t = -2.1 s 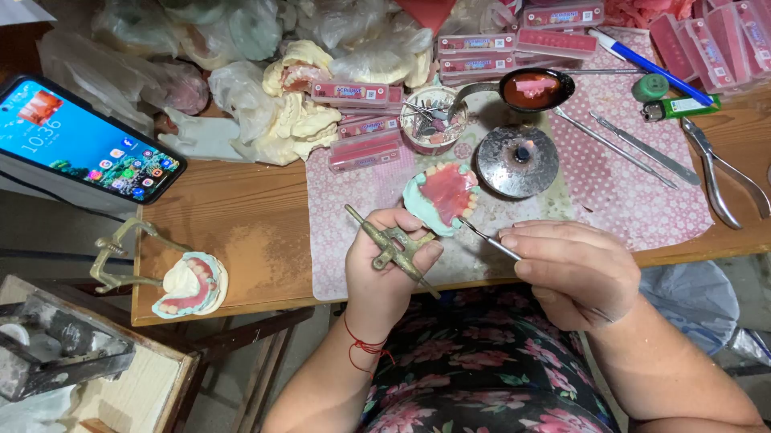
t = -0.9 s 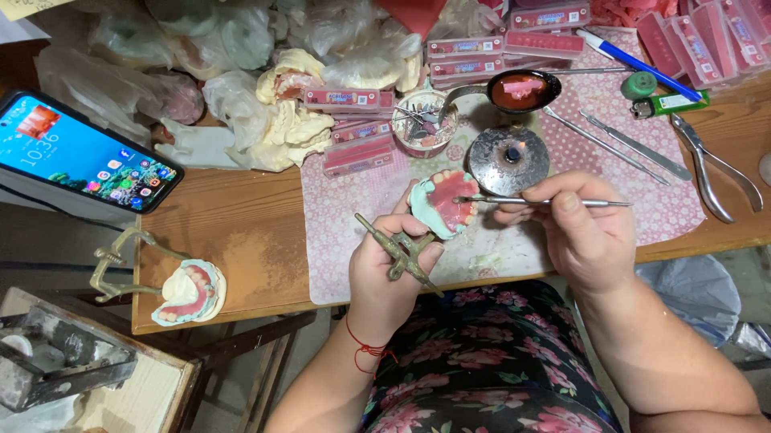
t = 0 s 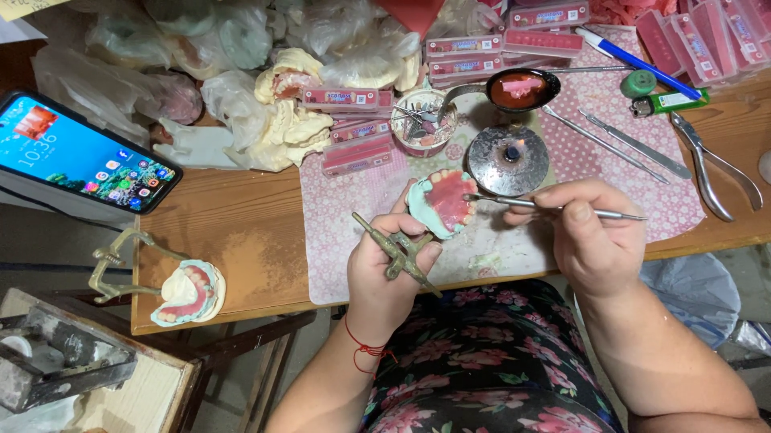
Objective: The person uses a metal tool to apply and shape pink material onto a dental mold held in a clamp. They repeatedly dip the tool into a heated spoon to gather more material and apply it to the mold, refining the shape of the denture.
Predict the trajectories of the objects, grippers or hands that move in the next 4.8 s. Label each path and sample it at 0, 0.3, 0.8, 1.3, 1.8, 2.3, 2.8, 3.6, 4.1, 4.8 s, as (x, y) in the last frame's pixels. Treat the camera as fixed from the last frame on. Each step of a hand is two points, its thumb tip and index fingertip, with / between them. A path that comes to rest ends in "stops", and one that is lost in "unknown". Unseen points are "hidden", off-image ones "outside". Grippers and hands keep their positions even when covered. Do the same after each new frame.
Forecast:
slim metal wax spatula: (554, 208) (555, 220) (547, 226) (541, 226) (547, 235) (623, 118) (564, 203) (540, 230) (543, 237) (545, 226)
right hand: (572, 206)/(542, 200) (567, 221)/(539, 213) (555, 232)/(529, 222) (548, 232)/(526, 221) (549, 241)/(525, 233) (628, 102)/(602, 104) (575, 200)/(546, 195) (538, 235)/(519, 224) (547, 244)/(523, 233) (548, 231)/(529, 220)

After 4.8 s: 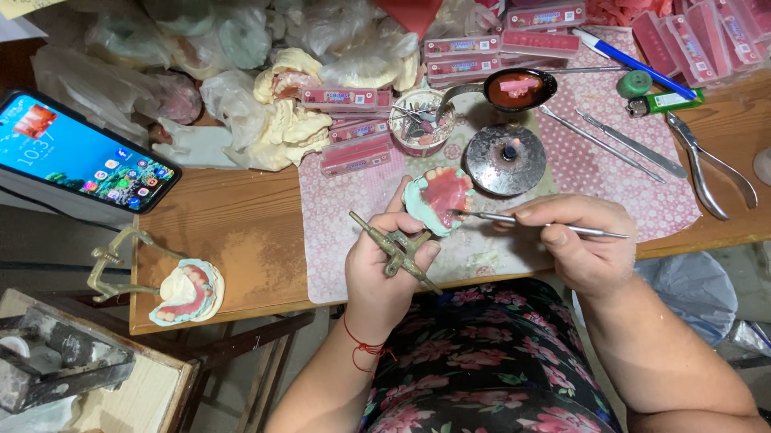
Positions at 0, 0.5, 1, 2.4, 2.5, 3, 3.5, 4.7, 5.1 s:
upper denture mold on brass clamp: (429, 210) (431, 211) (430, 210) (413, 195) (414, 192) (428, 203) (425, 205) stops
slim metal wax spatula: (542, 224) (542, 217) (550, 211) (629, 113) (623, 113) (586, 192) (561, 205) (566, 238) (596, 217)
left hand: (434, 248)/(417, 229) (440, 239)/(414, 228) (439, 241)/(417, 227) (362, 202)/(371, 162) (359, 199)/(387, 157) (387, 220)/(390, 162) (382, 219)/(389, 163) (374, 217)/(384, 162) (370, 216)/(383, 162)
right hand: (545, 229)/(526, 218) (545, 222)/(525, 214) (551, 219)/(526, 213) (637, 98)/(614, 101) (629, 98)/(609, 100) (608, 189)/(580, 190) (576, 211)/(553, 203) (585, 247)/(554, 234) (615, 227)/(581, 212)

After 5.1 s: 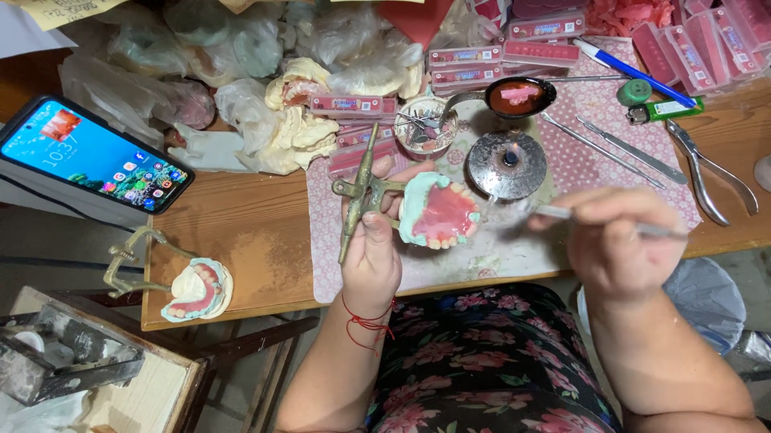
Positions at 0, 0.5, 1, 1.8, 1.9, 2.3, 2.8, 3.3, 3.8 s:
upper denture mold on brass clamp: (422, 208) (420, 221) (424, 225) (428, 228) (427, 228) (425, 230) (423, 224) (427, 227) (429, 227)
slim metal wax spatula: (593, 220) (595, 155) (600, 158) (601, 160) (601, 161) (602, 161) (602, 160) (605, 185) (528, 241)
left hand: (375, 216)/(387, 166) (374, 198)/(421, 180) (381, 199)/(434, 195) (389, 197)/(440, 200) (389, 197)/(440, 200) (386, 193)/(444, 204) (383, 192)/(437, 198) (388, 192)/(439, 204) (391, 194)/(427, 209)
right hand: (611, 229)/(578, 216) (612, 140)/(592, 147) (614, 145)/(593, 151) (613, 147)/(595, 151) (613, 145)/(595, 152) (613, 144)/(595, 151) (616, 146)/(597, 151) (620, 168)/(593, 180) (536, 234)/(517, 237)

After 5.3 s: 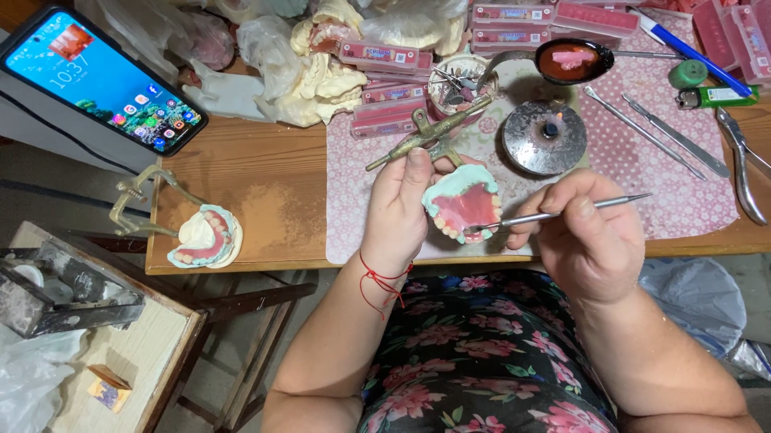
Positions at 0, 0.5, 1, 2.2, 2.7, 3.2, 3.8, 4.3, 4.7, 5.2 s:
slim metal wax spatula: (558, 213) (573, 214) (580, 213) (587, 213) (589, 210) (600, 213) (694, 102) (704, 142) (661, 148) (598, 252)
left hand: (423, 149)/(470, 167) (421, 148)/(458, 171) (419, 150)/(452, 171) (419, 149)/(452, 171) (421, 150)/(454, 171) (420, 149)/(454, 172) (417, 149)/(462, 170) (414, 155)/(468, 169) (415, 168)/(470, 176) (415, 161)/(467, 170)
right hand: (572, 205)/(549, 210) (587, 206)/(563, 211) (593, 205)/(569, 209) (596, 204)/(575, 207) (600, 200)/(577, 204) (610, 205)/(586, 208) (707, 83)/(682, 86) (712, 126)/(691, 121) (684, 129)/(654, 141) (614, 264)/(579, 249)

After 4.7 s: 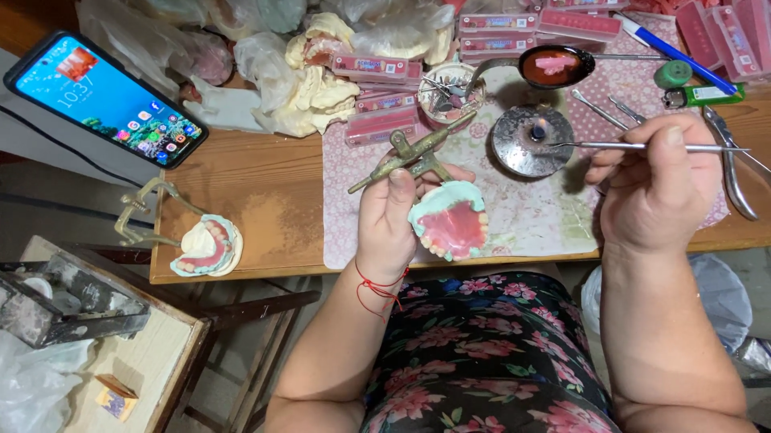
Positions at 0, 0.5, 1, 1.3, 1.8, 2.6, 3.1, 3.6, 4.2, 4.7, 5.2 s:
upper denture mold on brass clamp: (442, 208) (444, 202) (441, 201) (440, 200) (440, 200) (435, 208) (437, 205) (449, 188) (456, 176) stops
slim metal wax spatula: (646, 147) (585, 249) (562, 263) (568, 272) (567, 273) (631, 145) (634, 143) (666, 82) (639, 125) (563, 181) (558, 194)
left hand: (404, 172)/(460, 179) (405, 166)/(458, 173) (401, 163)/(459, 178) (399, 164)/(454, 170) (399, 163)/(455, 169) (390, 176)/(450, 178) (388, 180)/(422, 156) (445, 219)/(424, 197) (460, 212)/(428, 215) (456, 205)/(429, 222) (457, 206)/(430, 226)
right hand: (666, 127)/(640, 140) (601, 261)/(567, 247) (567, 274)/(536, 258) (562, 281)/(530, 263) (561, 288)/(527, 265) (648, 132)/(616, 135) (649, 128)/(619, 133) (664, 64)/(645, 68) (667, 111)/(631, 120) (567, 185)/(547, 179) (559, 196)/(536, 191)

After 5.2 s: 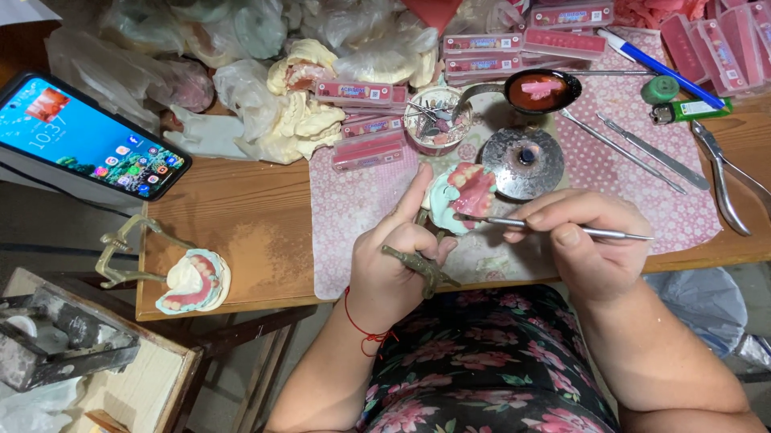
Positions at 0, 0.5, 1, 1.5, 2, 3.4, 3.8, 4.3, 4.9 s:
slim metal wax spatula: (554, 227) (545, 243) (533, 266) (652, 127) (628, 148) (557, 228) (562, 226) (560, 226) (562, 210)
right hand: (556, 231)/(532, 223) (543, 251)/(522, 238) (527, 280)/(511, 263) (656, 108)/(633, 110) (642, 134)/(615, 140) (563, 235)/(537, 223) (572, 231)/(545, 220) (572, 233)/(547, 223) (571, 216)/(550, 201)

